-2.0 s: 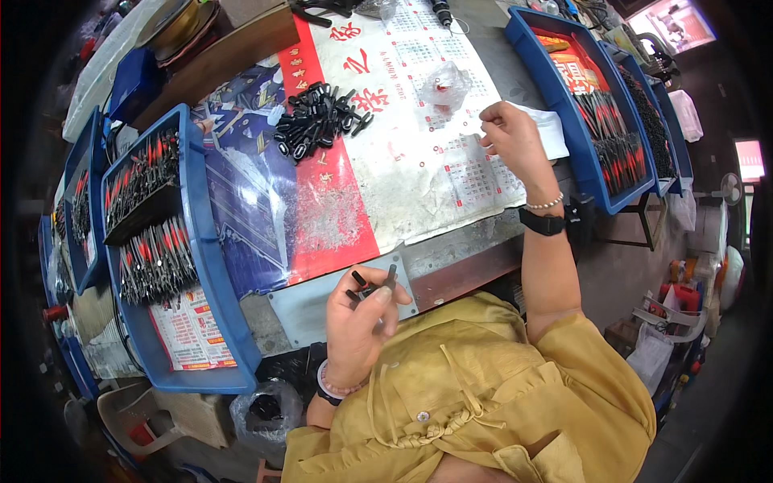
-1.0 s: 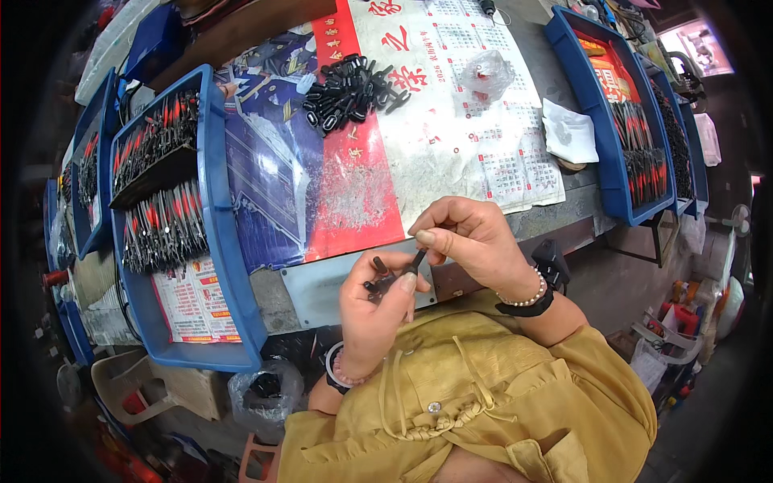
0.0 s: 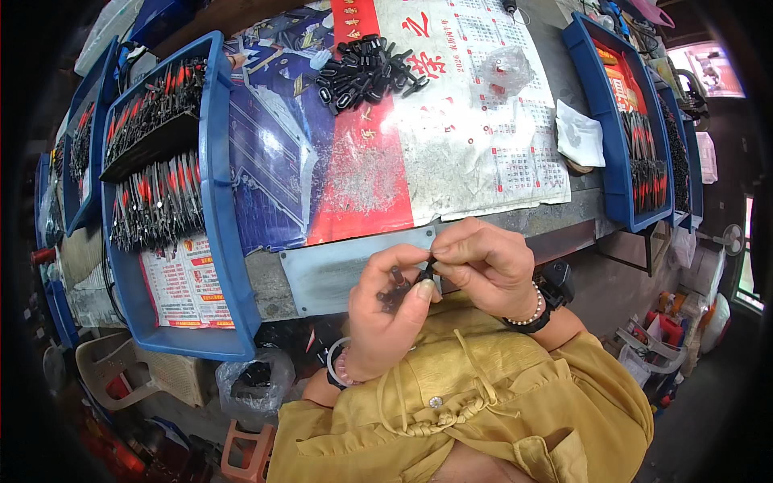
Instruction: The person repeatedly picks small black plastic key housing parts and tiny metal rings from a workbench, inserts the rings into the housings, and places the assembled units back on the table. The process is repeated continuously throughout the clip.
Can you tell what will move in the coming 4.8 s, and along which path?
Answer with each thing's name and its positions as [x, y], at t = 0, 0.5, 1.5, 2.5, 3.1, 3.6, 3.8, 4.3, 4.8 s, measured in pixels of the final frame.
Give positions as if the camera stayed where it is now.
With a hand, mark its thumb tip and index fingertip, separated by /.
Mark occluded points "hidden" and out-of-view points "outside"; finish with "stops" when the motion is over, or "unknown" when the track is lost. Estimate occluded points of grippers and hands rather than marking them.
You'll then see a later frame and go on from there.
bunch of black plastic housings: [399, 287] [394, 282] [357, 262] [388, 251] [393, 257] [388, 264] [387, 271] [388, 282] [395, 303]
left hand: [426, 287]/[417, 247] [419, 280]/[409, 254] [375, 257]/[378, 234] [400, 245]/[410, 232] [409, 253]/[416, 244] [412, 258]/[415, 243] [413, 264]/[409, 249] [415, 276]/[404, 258] [422, 293]/[410, 263]
right hand: [440, 266]/[440, 255] [428, 266]/[441, 260] [416, 196]/[415, 185] [433, 220]/[421, 220] [475, 142]/[478, 134] [451, 208]/[444, 199] [432, 226]/[423, 223] [443, 244]/[435, 237] [430, 279]/[437, 267]

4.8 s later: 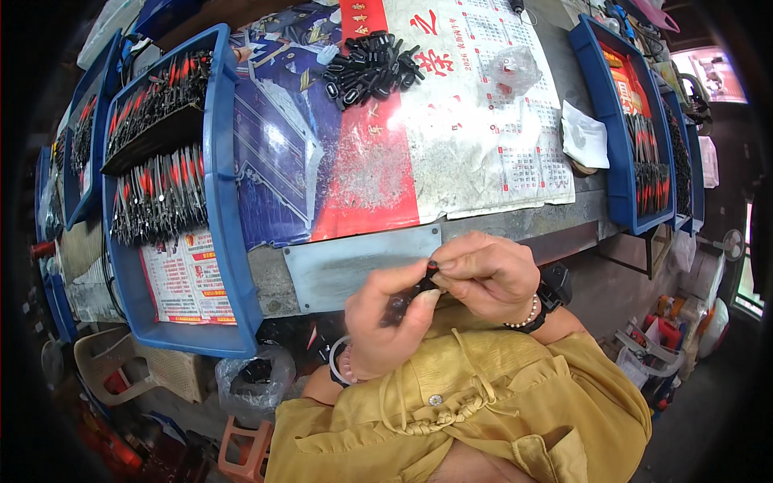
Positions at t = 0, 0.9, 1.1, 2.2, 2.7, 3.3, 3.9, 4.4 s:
bunch of black plastic housings: [401, 301] [383, 297] [377, 288] [345, 261] [384, 244] [350, 272] [389, 276] [378, 276]
black plastic housing: hidden hidden hidden [424, 224] [444, 228] [399, 183] [412, 150] [412, 150]
left hand: [428, 291]/[417, 260] [412, 287]/[392, 275] [411, 284]/[393, 272] [371, 250]/[382, 233] [418, 235]/[419, 219] [355, 264]/[350, 257] [400, 268]/[412, 249] [407, 260]/[406, 235]
right hand: [437, 277]/[444, 265] [431, 286]/[427, 276] [431, 280]/[426, 268] [438, 234]/[422, 223] [459, 228]/[451, 208] [418, 193]/[411, 179] [495, 130]/[501, 131] [445, 227]/[434, 224]

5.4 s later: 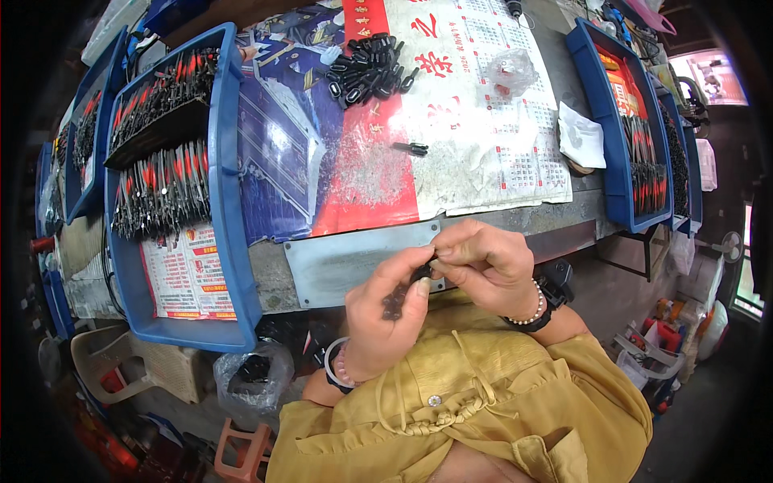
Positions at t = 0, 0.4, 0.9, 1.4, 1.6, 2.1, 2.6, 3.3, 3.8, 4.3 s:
bunch of black plastic housings: [401, 293] [391, 287] [378, 285] [303, 356] [273, 400] hidden hidden hidden hidden hidden
black plastic housing: [413, 149] [413, 149] [413, 149] [413, 149] [413, 149] [413, 149] [413, 149] [408, 162] [412, 227] [432, 236]
left hand: [421, 281]/[420, 249] [417, 275]/[409, 248] [408, 273]/[399, 254] [289, 343]/[297, 323] [249, 389]/[254, 372] [221, 405]/[249, 375] [378, 295]/[387, 282] [408, 176]/[413, 148] [394, 239]/[391, 223] [430, 253]/[430, 228]
right hand: [440, 264]/[443, 254] [425, 264]/[432, 253] [426, 268]/[425, 259] [336, 333]/[328, 325] [309, 368]/[303, 358] [311, 376]/[303, 367] [457, 215]/[450, 205] [494, 111]/[494, 111] [489, 154]/[488, 153] [452, 210]/[440, 209]

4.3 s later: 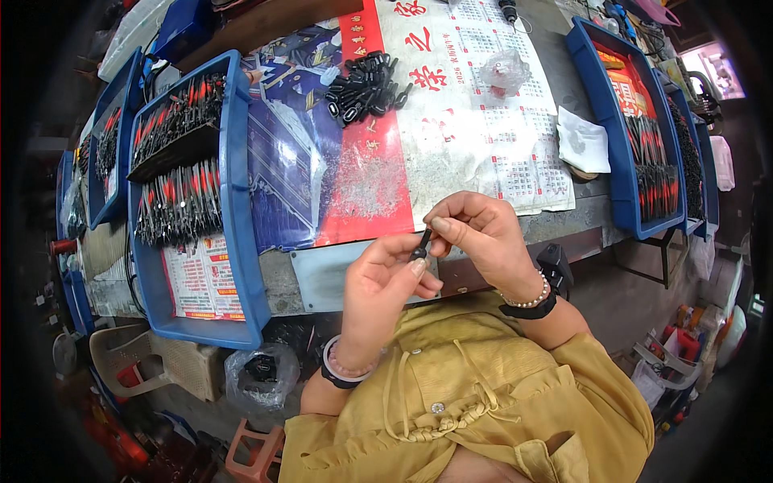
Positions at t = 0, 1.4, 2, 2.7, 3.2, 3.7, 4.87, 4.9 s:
black plastic housing: [422, 246] [429, 272] [426, 258] [418, 263] [423, 266] [411, 254] [364, 255] [363, 256]
small clear bag of red rings: [502, 74] [502, 74] [502, 74] [502, 74] [502, 74] [502, 74] [490, 129] [494, 128]
tiny red ring: [429, 226] [435, 252] [430, 245] [419, 249] [425, 257] hidden hidden hidden
left hand: [419, 262]/[421, 239] [430, 286]/[426, 245] [428, 274]/[416, 244] [419, 279]/[400, 243] [425, 285]/[405, 253] [402, 262]/[414, 227] [382, 243]/[402, 251] [383, 242]/[403, 248]
right hand: [438, 222]/[428, 220] [443, 261]/[446, 249] [434, 253]/[442, 244] [436, 266]/[432, 248] [436, 272]/[435, 255] [489, 180]/[481, 167] [504, 129]/[511, 99] [505, 125]/[512, 97]

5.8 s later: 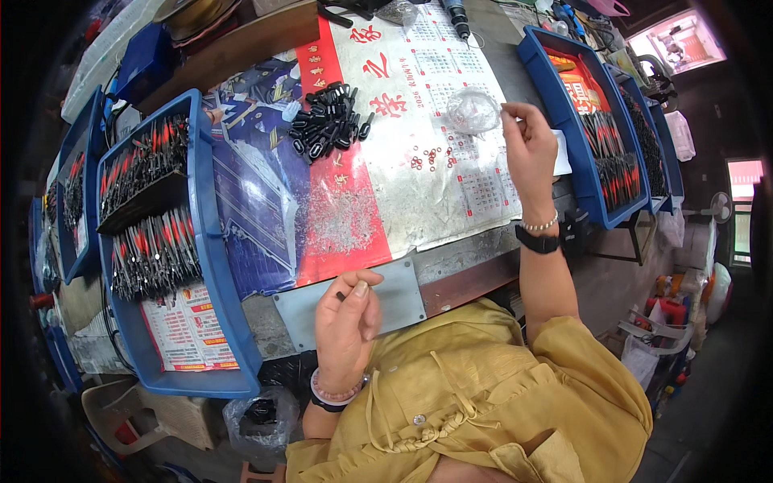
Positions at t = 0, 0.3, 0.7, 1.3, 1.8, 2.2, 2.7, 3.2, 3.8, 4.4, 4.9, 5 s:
black plastic housing: [341, 296] [343, 295] [311, 277] [287, 159] [304, 187] [323, 217] [355, 266] [372, 291] [393, 314] [392, 313] [381, 309] [378, 309]
black plastic housing: hidden hidden hidden [317, 156] [317, 156] [291, 211] [391, 257] [408, 267] [422, 290] [417, 290] [402, 278] [398, 277]
tiny red ring: hidden hidden hidden hidden hidden hidden hidden hidden [432, 277] [415, 273] [402, 270] [396, 267]
left hand: [359, 282]/[374, 280] [359, 283]/[375, 283] [332, 261]/[347, 249] [302, 151]/[283, 162] [289, 195]/[285, 177] [297, 211]/[290, 198] [374, 254]/[384, 242] [397, 278]/[395, 274] [422, 303]/[412, 274] [417, 301]/[406, 272] [402, 291]/[389, 273] [398, 291]/[385, 273]
right hand: [505, 119]/[506, 111] [433, 149]/[434, 144] [421, 146]/[425, 145] [453, 244]/[449, 240] [427, 266]/[422, 261] [420, 267]/[415, 264] [410, 237]/[403, 235] [419, 249]/[414, 248] [434, 286]/[442, 277] [421, 285]/[425, 276] [407, 276]/[409, 262] [406, 275]/[408, 258]

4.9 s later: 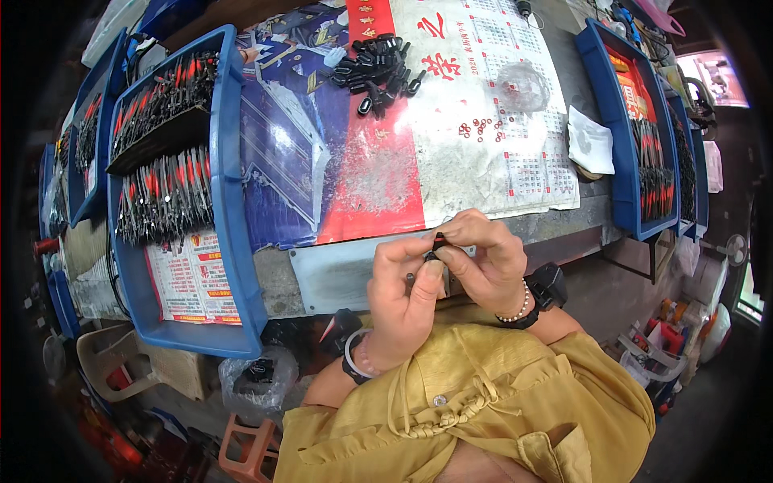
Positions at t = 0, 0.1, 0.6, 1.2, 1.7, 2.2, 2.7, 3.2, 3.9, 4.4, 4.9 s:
black plastic housing: [434, 250] [430, 248] [426, 251] [372, 244] [343, 257] hidden hidden hidden hidden hidden hidden
black plastic housing: [365, 106] [365, 106] [365, 106] [371, 136] [379, 172] [418, 267] [425, 243] [436, 243] [433, 244] [431, 249] [434, 265]
tiny red ring: [438, 242] [433, 237] [425, 251] hidden hidden hidden hidden hidden hidden hidden hidden
left hand: [435, 265]/[423, 243] [431, 264]/[420, 243] [422, 268]/[409, 250] [358, 247]/[376, 235] [355, 246]/[372, 240] [431, 272]/[436, 259] [417, 252]/[423, 238] [426, 256]/[433, 236] [425, 262]/[420, 243] [423, 266]/[417, 248] [436, 279]/[426, 244]
right hand: [442, 249]/[448, 234] [441, 248]/[449, 229] [435, 259]/[439, 251] [375, 118]/[363, 110] [386, 192]/[369, 164] [453, 286]/[455, 267] [506, 146]/[510, 146] [486, 177]/[486, 171] [454, 220]/[443, 214] [452, 231]/[443, 226] [445, 259]/[454, 244]

